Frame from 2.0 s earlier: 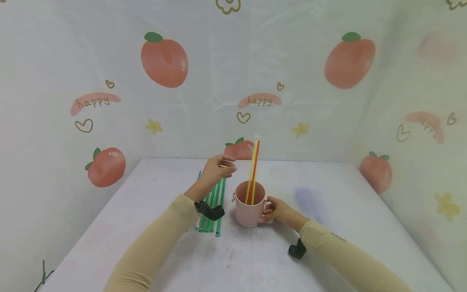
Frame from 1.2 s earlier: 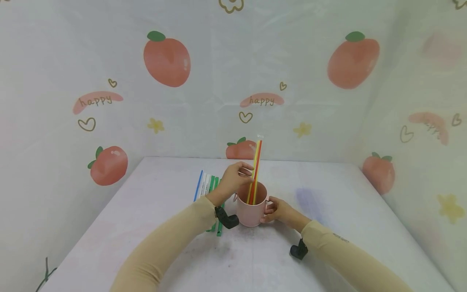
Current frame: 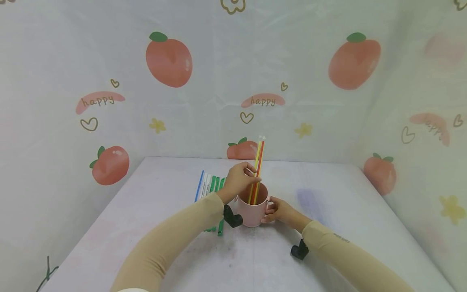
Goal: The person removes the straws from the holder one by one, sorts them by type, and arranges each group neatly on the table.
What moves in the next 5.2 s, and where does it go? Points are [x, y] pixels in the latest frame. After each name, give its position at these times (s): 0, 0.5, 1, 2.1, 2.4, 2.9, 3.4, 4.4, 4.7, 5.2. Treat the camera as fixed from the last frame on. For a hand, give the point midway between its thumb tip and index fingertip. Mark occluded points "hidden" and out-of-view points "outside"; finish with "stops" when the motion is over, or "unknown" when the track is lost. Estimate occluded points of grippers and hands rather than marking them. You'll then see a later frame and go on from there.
red straw: [258, 175] [259, 175] [259, 176] [261, 176] [259, 174] [255, 170] [251, 167] [237, 154] [230, 154] [216, 156]
left hand: [256, 177] [256, 179] [257, 178] [259, 179] [257, 177] [253, 174] [249, 168] [232, 144] [223, 142] [210, 145]

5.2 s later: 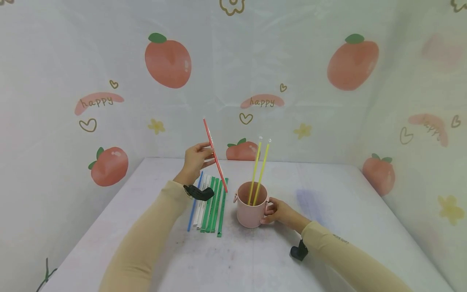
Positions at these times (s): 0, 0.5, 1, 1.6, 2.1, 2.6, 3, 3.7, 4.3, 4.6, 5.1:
red straw: [215, 157] [204, 167] [200, 182] [194, 190] [192, 195] [192, 198] stops
left hand: [210, 146] [199, 157] [196, 170] [192, 180] [190, 187] [189, 189] stops

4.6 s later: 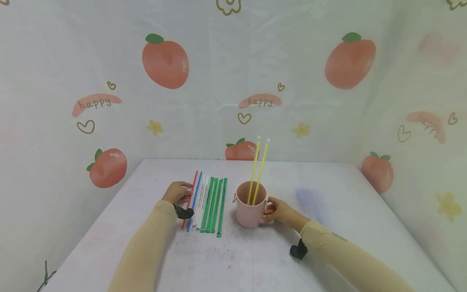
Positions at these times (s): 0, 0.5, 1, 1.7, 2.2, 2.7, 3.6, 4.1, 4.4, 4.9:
left hand: [188, 191] [188, 192] [188, 192] [188, 191] [188, 191] [187, 183] [230, 165] [245, 168] [248, 169] [251, 171]

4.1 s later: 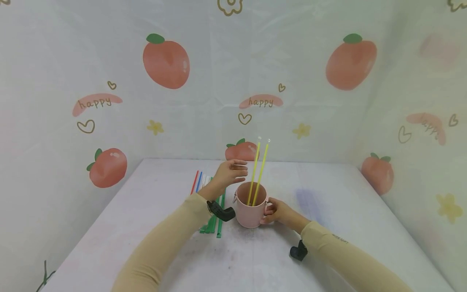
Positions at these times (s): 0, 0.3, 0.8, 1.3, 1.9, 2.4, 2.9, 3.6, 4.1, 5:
yellow straw: [253, 174] [253, 174] [253, 174] [254, 174] [255, 174] [255, 173] [254, 172] [246, 167] [237, 162] [213, 158]
left hand: [245, 168] [248, 169] [251, 171] [252, 174] [253, 176] [253, 175] [252, 173] [245, 166] [233, 154] [208, 151]

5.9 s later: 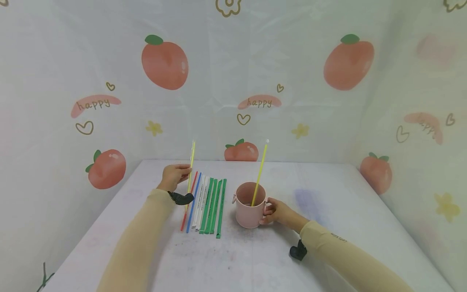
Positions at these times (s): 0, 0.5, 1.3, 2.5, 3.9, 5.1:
yellow straw: [190, 178] [183, 187] [183, 199] stops
left hand: [187, 169] [181, 177] [182, 190] stops

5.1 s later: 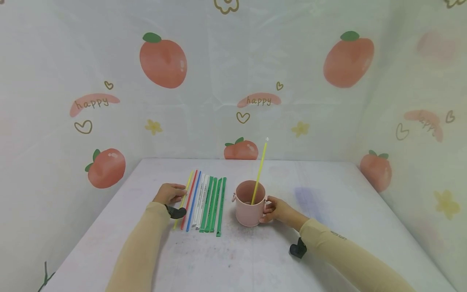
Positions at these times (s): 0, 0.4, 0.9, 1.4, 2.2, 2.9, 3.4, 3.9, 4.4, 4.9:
left hand: [182, 191] [182, 191] [181, 191] [181, 187] [217, 157] [248, 168] [254, 174] [255, 176] [256, 177] [257, 179]

